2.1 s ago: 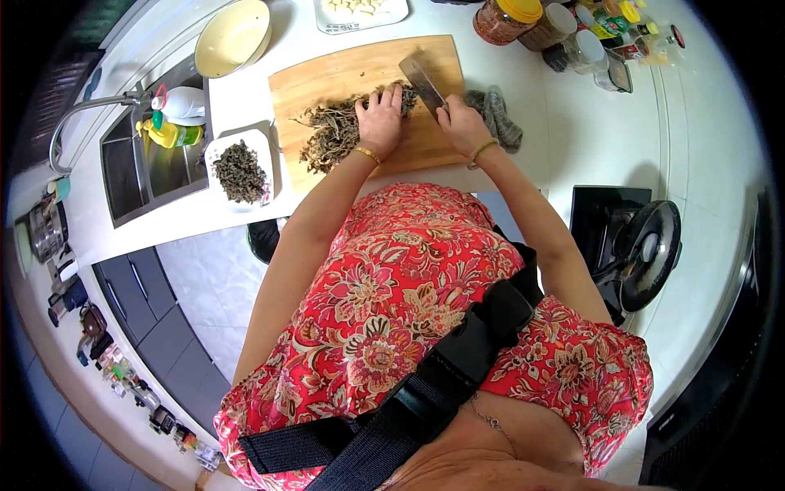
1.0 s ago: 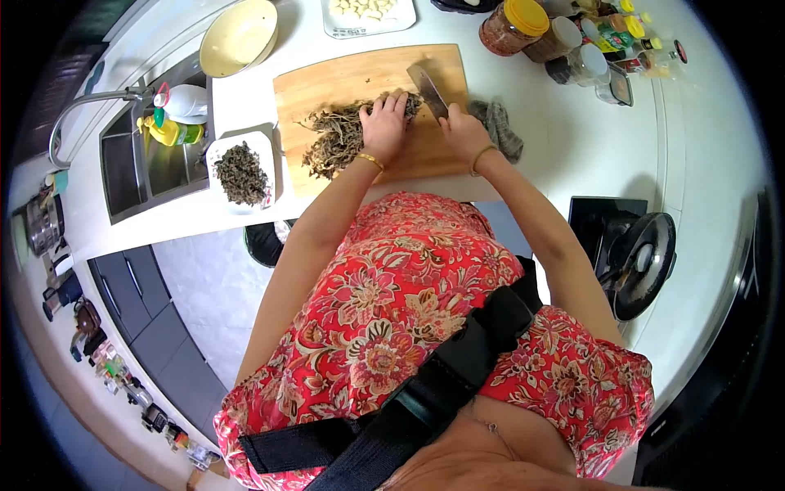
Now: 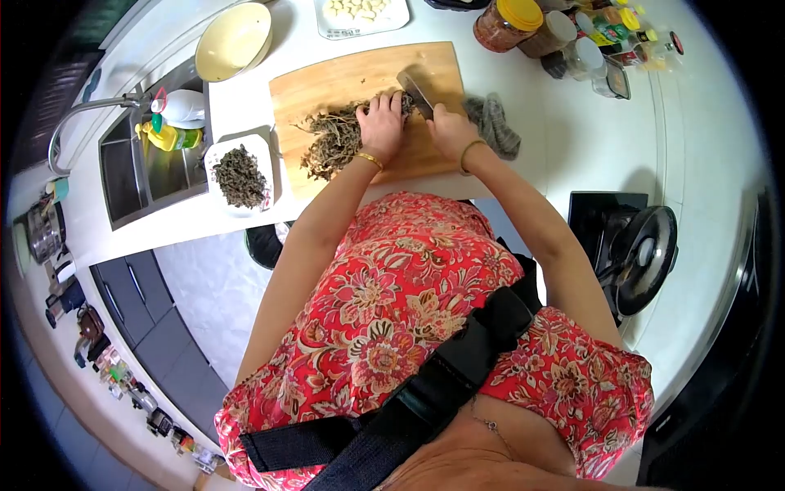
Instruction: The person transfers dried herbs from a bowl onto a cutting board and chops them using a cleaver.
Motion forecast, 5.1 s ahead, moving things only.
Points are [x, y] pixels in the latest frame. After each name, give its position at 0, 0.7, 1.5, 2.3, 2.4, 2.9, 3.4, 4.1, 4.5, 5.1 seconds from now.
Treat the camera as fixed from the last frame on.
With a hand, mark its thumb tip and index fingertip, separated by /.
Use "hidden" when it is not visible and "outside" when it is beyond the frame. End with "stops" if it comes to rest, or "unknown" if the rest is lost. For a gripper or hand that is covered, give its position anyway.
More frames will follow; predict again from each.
right hand: [431, 121]/[440, 121] [429, 121]/[437, 120] [436, 124]/[445, 120] [424, 116]/[426, 112] [421, 118]/[424, 115] [430, 114]/[432, 111] [425, 123]/[428, 118] [426, 117]/[431, 113] [430, 120]/[435, 116] [430, 114]/[436, 109]

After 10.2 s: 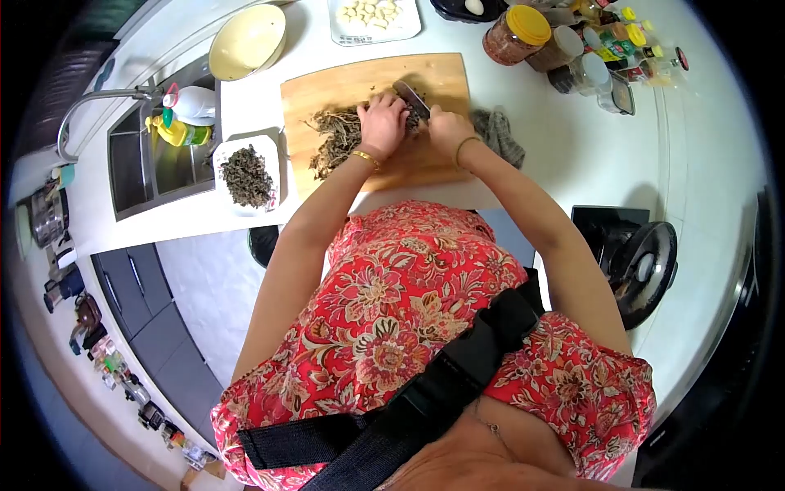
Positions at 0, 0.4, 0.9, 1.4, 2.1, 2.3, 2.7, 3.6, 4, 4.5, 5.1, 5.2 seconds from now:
steel cleaver: [412, 99] [412, 97] [412, 102] [414, 95] [411, 99] [413, 100] [410, 103] [412, 104] [408, 101] [398, 95] [397, 104] [397, 105]
left hand: [405, 111]/[398, 106] [398, 113]/[393, 107] [402, 113]/[395, 109] [403, 114]/[394, 107] [397, 110]/[396, 109] [403, 112]/[397, 112] [406, 110]/[398, 111] [404, 111]/[397, 108] [406, 114]/[394, 109] [395, 126]/[383, 105] [388, 125]/[384, 117] [389, 125]/[384, 117]
right hand: [436, 125]/[438, 121] [436, 122]/[439, 118] [436, 125]/[436, 122] [440, 118]/[442, 116] [435, 124]/[436, 122] [440, 125]/[439, 119] [436, 123]/[435, 118] [438, 124]/[437, 121] [430, 131]/[431, 126] [416, 115]/[422, 113] [414, 123]/[421, 122] [414, 123]/[420, 122]

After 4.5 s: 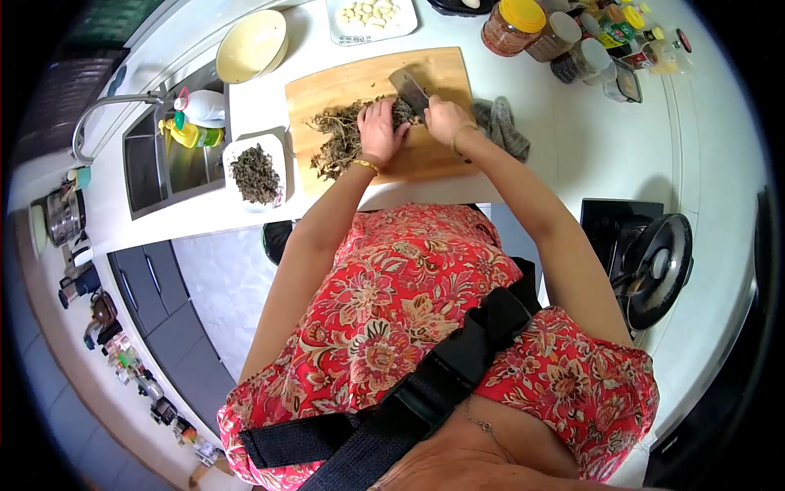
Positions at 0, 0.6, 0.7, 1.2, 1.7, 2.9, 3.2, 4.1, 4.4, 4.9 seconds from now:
left hand: [407, 123]/[395, 102] [401, 123]/[396, 114] [401, 123]/[396, 114] [413, 124]/[410, 119] [403, 118]/[401, 115] [405, 117]/[399, 111] [408, 118]/[404, 112] [409, 117]/[402, 113] [413, 123]/[400, 110] [399, 124]/[391, 95]
right hand: [428, 112]/[435, 110] [426, 120]/[434, 119] [427, 120]/[433, 119] [437, 122]/[438, 117] [430, 119]/[438, 117] [438, 125]/[439, 121] [436, 125]/[437, 122] [431, 129]/[435, 123] [429, 118]/[434, 114] [429, 116]/[432, 114]

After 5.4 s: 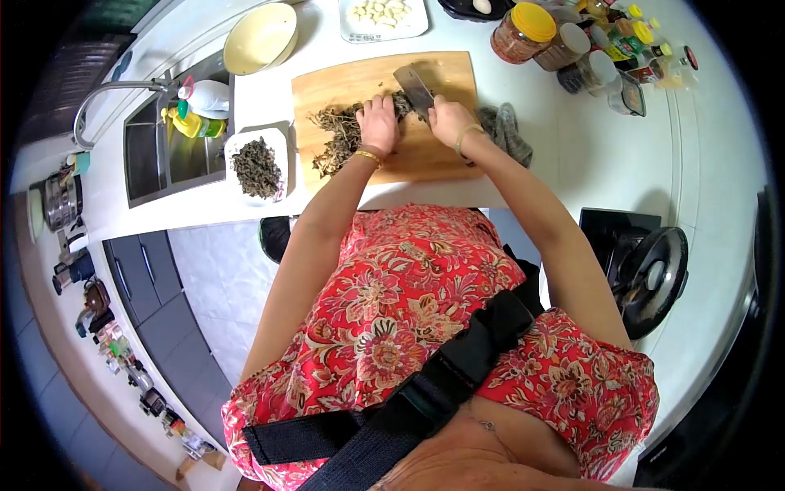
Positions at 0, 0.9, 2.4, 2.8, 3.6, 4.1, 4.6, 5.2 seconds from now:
left hand: [392, 118]/[388, 100] [401, 108]/[391, 97] [407, 107]/[401, 105] [401, 107]/[396, 104] [407, 110]/[402, 108] [409, 110]/[402, 109] [411, 112]/[404, 109] [408, 123]/[396, 101]

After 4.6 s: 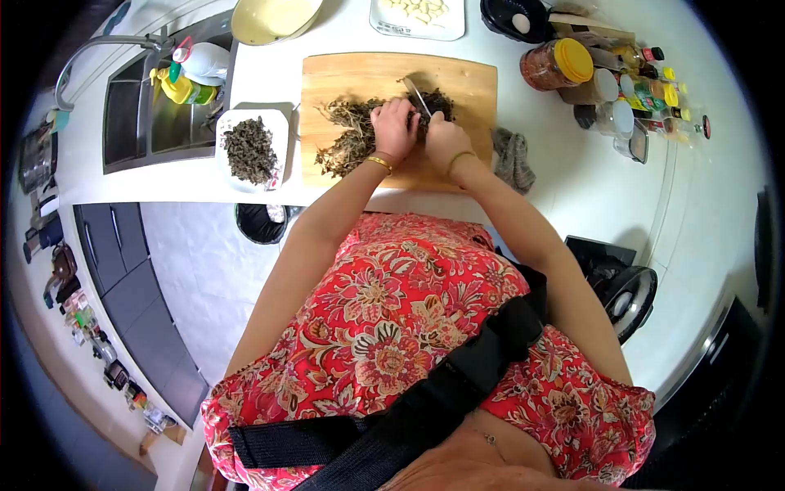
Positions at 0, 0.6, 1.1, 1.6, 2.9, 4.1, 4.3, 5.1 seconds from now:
right hand: [434, 132]/[439, 129] [435, 118]/[442, 118] [440, 128]/[443, 124] [441, 127]/[445, 126] [443, 124]/[446, 123] [438, 121]/[442, 120] [438, 116]/[444, 118] [439, 124]/[441, 121]

